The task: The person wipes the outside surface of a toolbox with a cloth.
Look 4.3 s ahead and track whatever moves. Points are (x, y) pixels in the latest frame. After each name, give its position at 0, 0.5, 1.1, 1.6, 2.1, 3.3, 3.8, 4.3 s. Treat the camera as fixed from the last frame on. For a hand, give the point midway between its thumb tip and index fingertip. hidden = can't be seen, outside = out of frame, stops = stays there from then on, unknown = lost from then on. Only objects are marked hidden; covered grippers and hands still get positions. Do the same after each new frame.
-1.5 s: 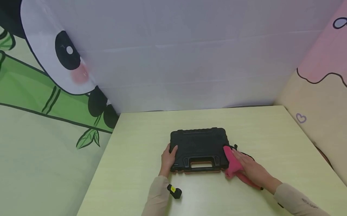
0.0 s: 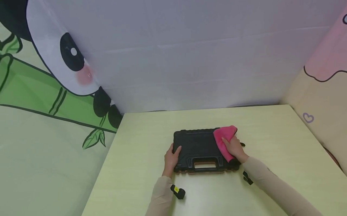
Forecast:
pink cloth with black trim: (226, 142) (224, 134) (235, 155) (245, 152) (207, 132) (200, 143) stops
left hand: (172, 143) (172, 143) (172, 144) (172, 143) (174, 141) (173, 142) (173, 142) (188, 126)
right hand: (221, 139) (220, 135) (229, 152) (239, 146) (203, 132) (211, 127) (220, 135) (221, 137)

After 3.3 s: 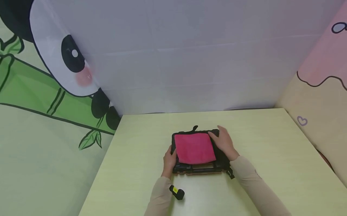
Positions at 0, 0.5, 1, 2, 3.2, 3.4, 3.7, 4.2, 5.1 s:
pink cloth with black trim: (195, 148) (195, 148) (195, 148) (179, 144) (176, 161) (176, 166) (176, 167) (178, 150) (178, 135)
left hand: (169, 146) (169, 145) (184, 130) (184, 136) (170, 152) (170, 157) (171, 157) (174, 143) (172, 131)
right hand: (207, 132) (217, 140) (217, 142) (215, 143) (213, 146) stops

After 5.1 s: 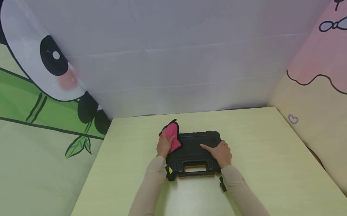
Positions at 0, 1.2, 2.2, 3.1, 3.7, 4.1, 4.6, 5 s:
pink cloth with black trim: (171, 136) (169, 168) (169, 143) (167, 159) (170, 166) (170, 148) (170, 136) (170, 141)
left hand: (165, 132) (164, 160) (162, 138) (161, 151) (163, 157) (163, 142) (163, 131) (165, 135)

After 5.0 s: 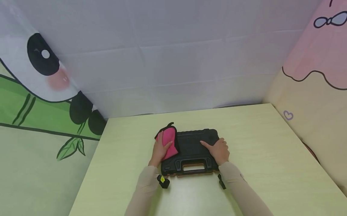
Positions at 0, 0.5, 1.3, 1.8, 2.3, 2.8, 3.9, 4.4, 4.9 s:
pink cloth with black trim: (168, 142) (166, 160) (166, 153) (164, 137) (166, 150) (164, 171) (163, 138) (164, 150) (165, 167)
left hand: (163, 136) (162, 151) (159, 145) (158, 131) (159, 142) (158, 159) (156, 132) (158, 142) (159, 157)

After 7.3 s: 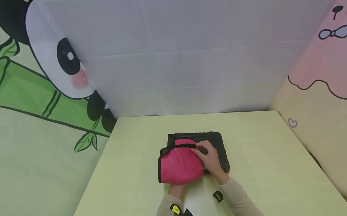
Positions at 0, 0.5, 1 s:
pink cloth with black trim: (181, 163) (190, 162) (197, 167)
right hand: (189, 147) (197, 144) (199, 150)

